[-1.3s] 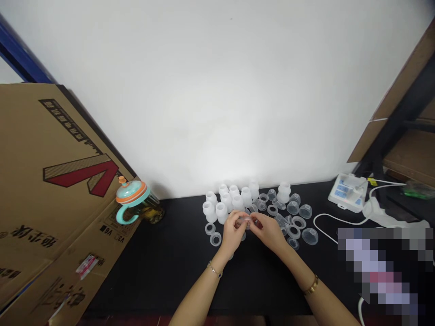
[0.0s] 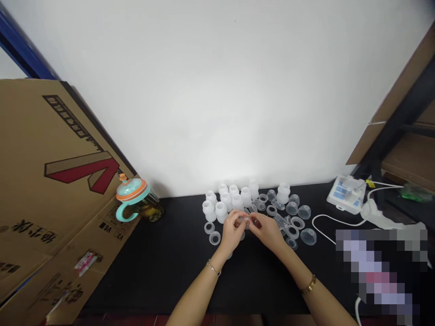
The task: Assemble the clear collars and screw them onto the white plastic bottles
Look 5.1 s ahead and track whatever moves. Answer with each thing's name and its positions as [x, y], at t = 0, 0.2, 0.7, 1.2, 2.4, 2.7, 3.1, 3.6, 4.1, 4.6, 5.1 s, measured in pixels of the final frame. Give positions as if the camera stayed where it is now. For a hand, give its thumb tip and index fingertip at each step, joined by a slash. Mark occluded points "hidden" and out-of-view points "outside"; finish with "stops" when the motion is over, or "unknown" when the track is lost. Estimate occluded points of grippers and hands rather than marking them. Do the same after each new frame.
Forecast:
right hand: [249, 220]/[249, 223] [250, 220]/[249, 223] [249, 221]/[249, 223] [249, 221]/[249, 223] [250, 221]/[249, 223] [250, 221]/[249, 223] [250, 221]/[250, 224] [250, 221]/[249, 224] [251, 216]/[249, 214] [250, 216]/[252, 219] [250, 218]/[249, 220]

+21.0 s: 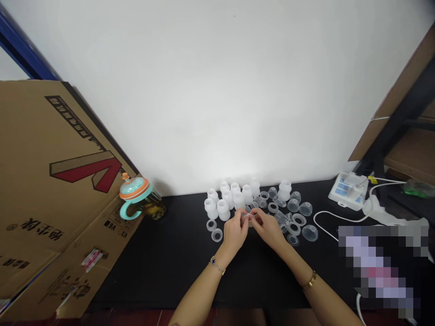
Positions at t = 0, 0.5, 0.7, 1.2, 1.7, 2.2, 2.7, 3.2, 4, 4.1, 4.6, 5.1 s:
right hand: [251, 217]/[250, 216] [251, 216]/[250, 215] [251, 216]/[250, 215] [251, 216]/[250, 215] [252, 217]/[251, 214] [252, 218]/[252, 214] [253, 219]/[252, 215] [251, 217]/[250, 215] [251, 218]/[251, 215] [251, 218]/[250, 215] [258, 211]/[255, 205] [255, 219]/[252, 214]

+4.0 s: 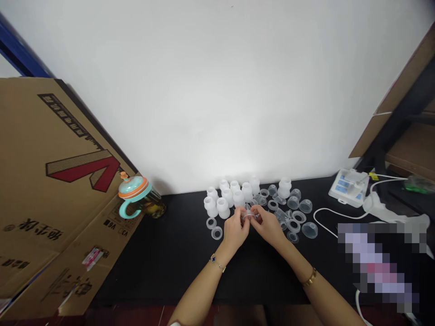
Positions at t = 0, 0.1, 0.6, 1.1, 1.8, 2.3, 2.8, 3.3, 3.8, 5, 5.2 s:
clear collar with nipple: [248, 214] [248, 214] [248, 210] [250, 215] [248, 213] [251, 207] [253, 206] stops
white plastic bottle: [223, 207] [223, 207] [223, 207] [223, 207] [223, 207] [223, 207] [223, 204] [225, 204] [228, 208] [245, 214] [246, 214]
left hand: [246, 216]/[246, 213] [246, 217]/[246, 213] [243, 212]/[244, 210] [246, 215]/[247, 214] [243, 211]/[244, 211] [239, 208]/[236, 199] [231, 205]/[226, 196] [226, 205]/[225, 195] [231, 204]/[227, 197] [240, 207]/[235, 202] [242, 209]/[236, 203]
right hand: [251, 216]/[250, 213] [251, 216]/[250, 213] [258, 209]/[255, 203] [255, 216]/[252, 212] [254, 211]/[249, 206] [258, 206]/[256, 203] [259, 206]/[258, 197] [259, 206]/[257, 202] [257, 206]/[256, 205] [258, 205]/[258, 203] [259, 205]/[259, 203]

